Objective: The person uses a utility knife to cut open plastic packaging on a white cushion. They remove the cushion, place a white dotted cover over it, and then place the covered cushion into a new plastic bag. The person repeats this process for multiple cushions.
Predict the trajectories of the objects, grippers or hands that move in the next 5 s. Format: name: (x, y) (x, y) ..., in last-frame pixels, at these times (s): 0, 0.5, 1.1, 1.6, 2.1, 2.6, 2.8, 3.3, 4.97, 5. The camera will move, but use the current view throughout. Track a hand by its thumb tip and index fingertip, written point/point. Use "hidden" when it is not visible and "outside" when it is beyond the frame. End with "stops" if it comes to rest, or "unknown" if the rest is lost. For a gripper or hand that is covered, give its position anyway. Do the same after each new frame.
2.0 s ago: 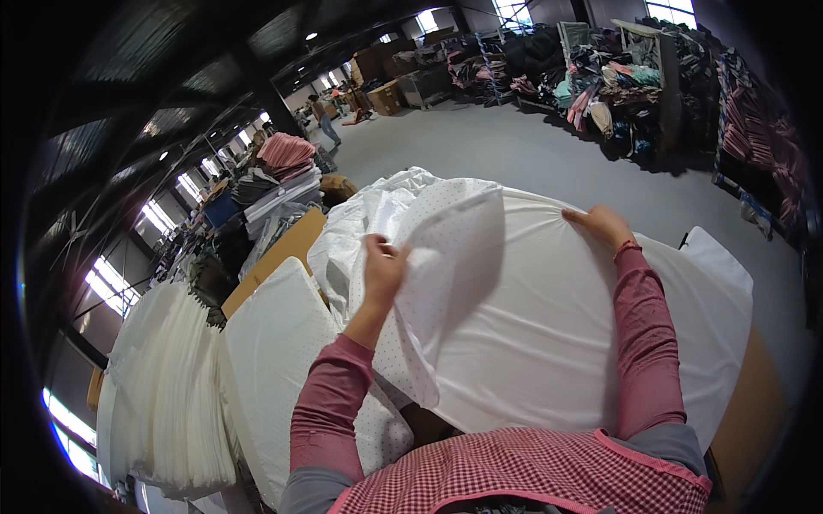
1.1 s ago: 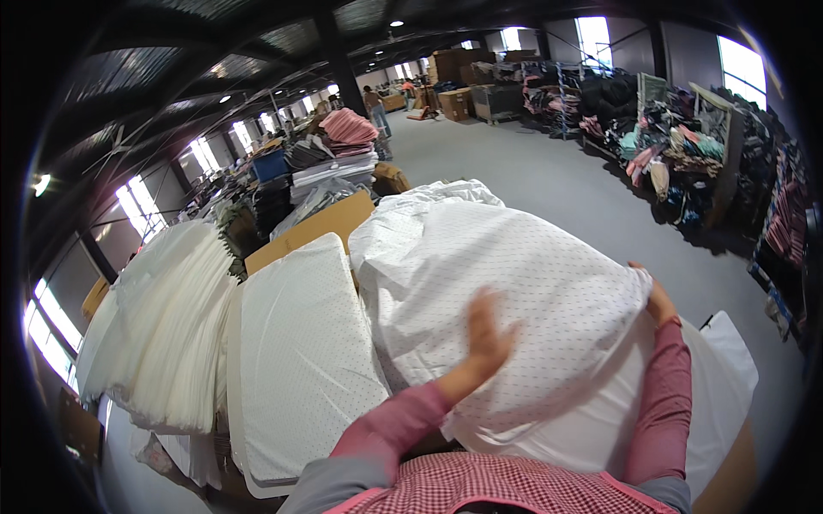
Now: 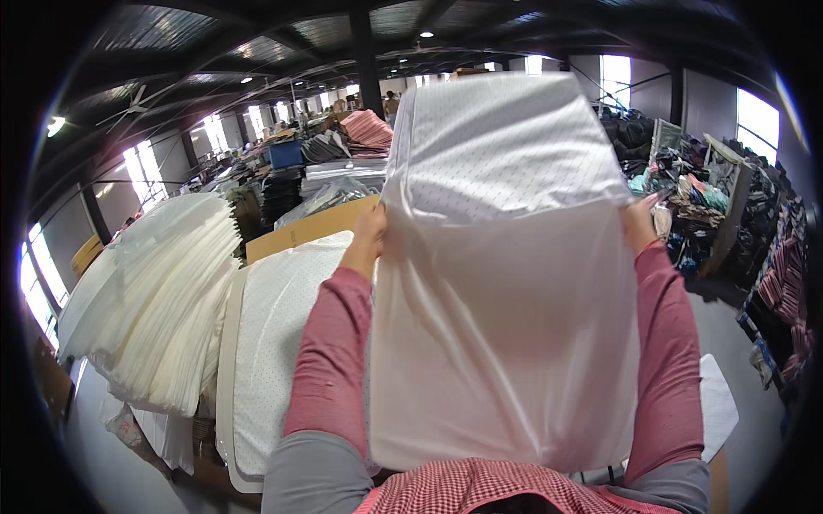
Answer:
white cushion: (502, 283) (458, 339) (439, 345) (449, 342) (443, 345) (424, 337) (423, 333) (460, 349) (448, 385) (466, 391)
white dotted cover: (502, 154) (457, 316) (439, 345) (449, 342) (443, 345) (424, 337) (423, 333) (460, 349) (448, 385) (466, 391)
left hand: (382, 203)/(390, 212) (341, 416)/(352, 421) (350, 414)/(343, 397) (335, 414)/(331, 412) (324, 427)/(325, 428) (356, 465)/(356, 464) (355, 440)/(401, 425) (431, 440)/(434, 441) (292, 412)/(309, 406) (299, 412)/(317, 406)
right hand: (621, 200)/(620, 203) (591, 389)/(598, 385) (555, 472)/(549, 470) (573, 407)/(558, 399) (528, 428)/(508, 416) (458, 452)/(448, 436) (471, 432)/(465, 434) (469, 459)/(475, 450) (512, 441)/(521, 405) (531, 452)/(540, 412)

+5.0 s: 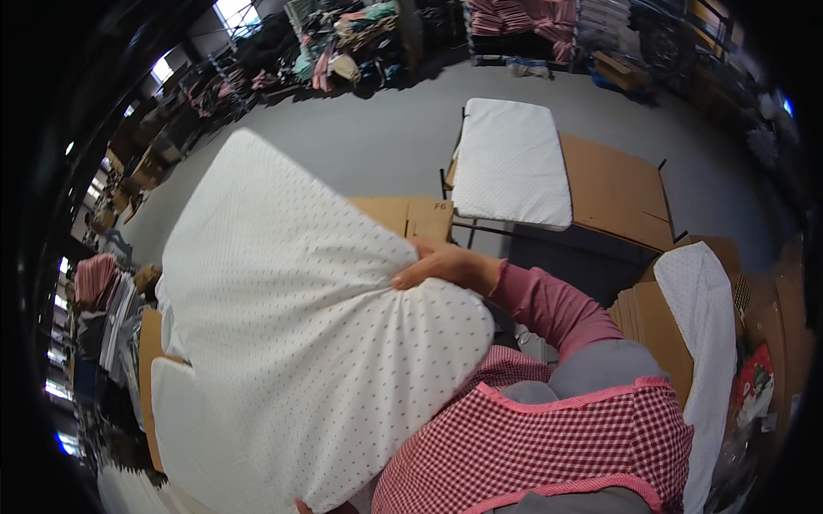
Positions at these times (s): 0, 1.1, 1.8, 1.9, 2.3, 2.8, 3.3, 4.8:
white cushion: (315, 321) (577, 200) (596, 239) (597, 239) (586, 228) hidden hidden hidden
white dotted cover: (315, 321) (577, 200) (596, 239) (597, 239) (586, 228) hidden hidden hidden
cushion in white dotted cover: (512, 161) (512, 161) (489, 190) (490, 189) (489, 182) (441, 199) stops
white cushion: (199, 450) (199, 450) (199, 450) (199, 450) (199, 450) (199, 450) (185, 397) (117, 413)
white dotted cover: (199, 450) (199, 450) (199, 450) (199, 450) (199, 450) (199, 450) (185, 397) (117, 413)
left hand: (298, 492)/(298, 471) (492, 242)/(496, 242) (455, 253)/(456, 260) (452, 255)/(453, 262) (453, 259)/(452, 264) (339, 325)/(340, 331) (270, 469)/(271, 477) (242, 502)/(239, 497)
right hand: (402, 286)/(372, 259) (628, 220)/(640, 228) (578, 283)/(587, 304) (578, 289)/(592, 309) (575, 278)/(587, 298) (481, 309)/(490, 310) (295, 344)/(303, 348) (168, 333)/(178, 355)

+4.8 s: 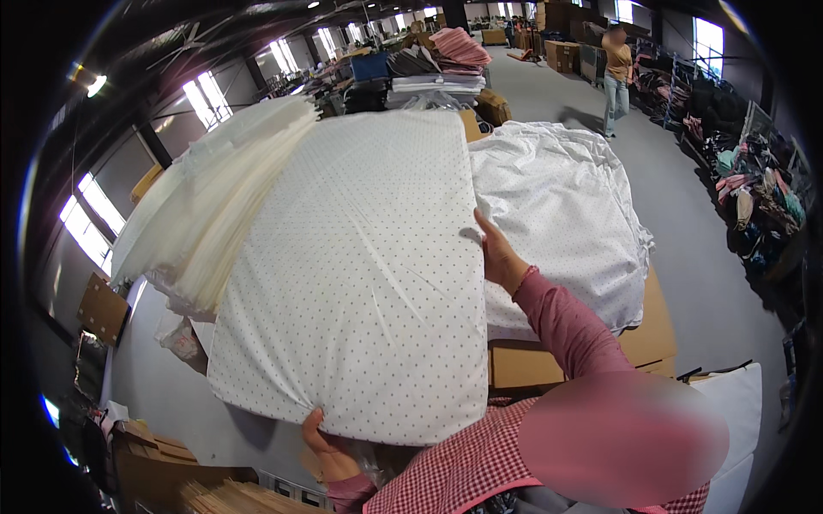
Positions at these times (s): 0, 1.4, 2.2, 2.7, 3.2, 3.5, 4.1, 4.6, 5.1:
white cushion: (360, 276) (433, 273) (436, 306) (429, 305) (418, 323) (417, 327) (415, 325) (425, 294) (366, 288)
white dotted cover: (360, 276) (433, 273) (436, 306) (429, 305) (418, 323) (417, 327) (415, 325) (425, 294) (366, 288)
left hand: (314, 412)/(312, 387) (326, 305)/(344, 294) (350, 431)/(350, 408) (358, 429)/(339, 412) (354, 439)/(340, 427) (347, 441)/(334, 430) (351, 428)/(345, 422) (310, 388)/(315, 372) (297, 397)/(287, 372)
right hand: (480, 207)/(451, 229) (568, 284)/(557, 280) (514, 330)/(506, 332) (559, 254)/(540, 251) (523, 274)/(514, 268) (526, 287)/(519, 285) (573, 331)/(574, 332) (496, 365)/(494, 345) (469, 296)/(450, 273)

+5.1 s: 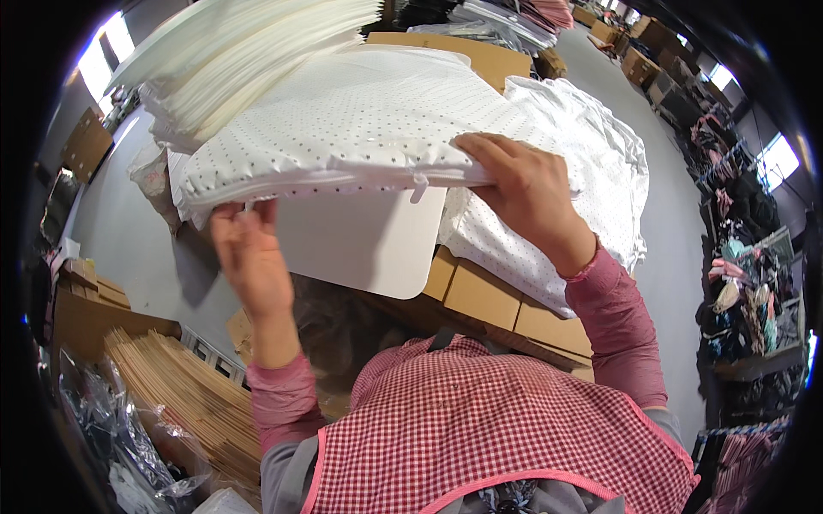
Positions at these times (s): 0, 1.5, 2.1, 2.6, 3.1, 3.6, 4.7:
white cushion: (366, 128) (312, 159) (317, 162) (318, 162) (301, 160) (365, 170) (415, 153)
white dotted cover: (366, 128) (255, 184) (250, 195) (279, 179) (242, 181) (317, 169) (435, 117)
left hand: (237, 219)/(239, 189) (285, 218)/(287, 212) (252, 230)/(228, 203) (339, 257)/(311, 250) (296, 247)/(291, 244) (231, 212)/(245, 214) (449, 236)/(473, 201)
right hand: (473, 182)/(467, 146) (389, 207)/(375, 172) (390, 216)/(374, 194) (387, 214)/(370, 192) (411, 195)/(391, 162) (464, 245)/(456, 216) (502, 228)/(471, 239)

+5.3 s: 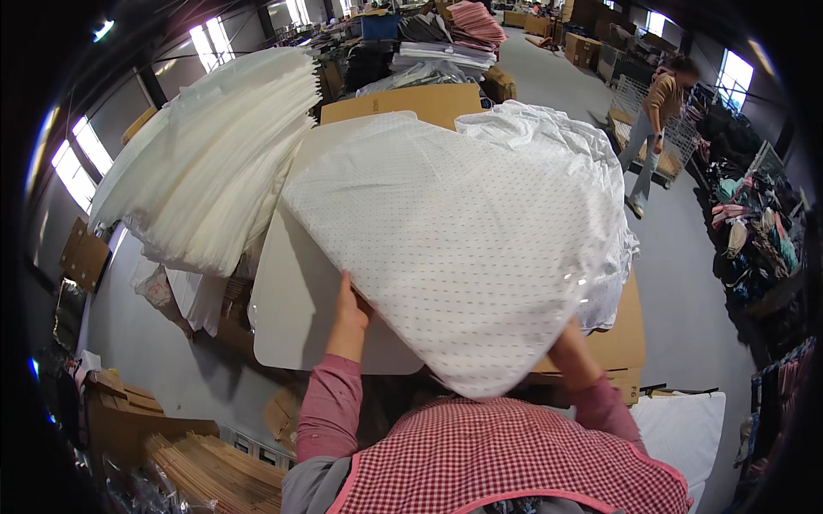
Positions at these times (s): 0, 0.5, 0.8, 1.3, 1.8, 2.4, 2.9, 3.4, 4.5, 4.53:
white cushion: (450, 244) (479, 273) (463, 243) (466, 270) (446, 279) (470, 276) (475, 262) (503, 282) (643, 387) (643, 388)
white dotted cover: (450, 244) (471, 265) (433, 238) (274, 361) outside outside outside outside hidden hidden
left hand: (344, 267)/(360, 268) (292, 248)/(303, 251) (195, 253)/(206, 252) (264, 388)/(260, 379) unknown
right hand: (544, 310)/(537, 296) (636, 354)/(625, 355) (674, 323)/(665, 340) (559, 269)/(556, 260) (489, 289)/(484, 279) (519, 289)/(514, 275) (570, 282)/(569, 266) (650, 277)/(646, 301) (737, 416)/(720, 435) (736, 419)/(718, 440)

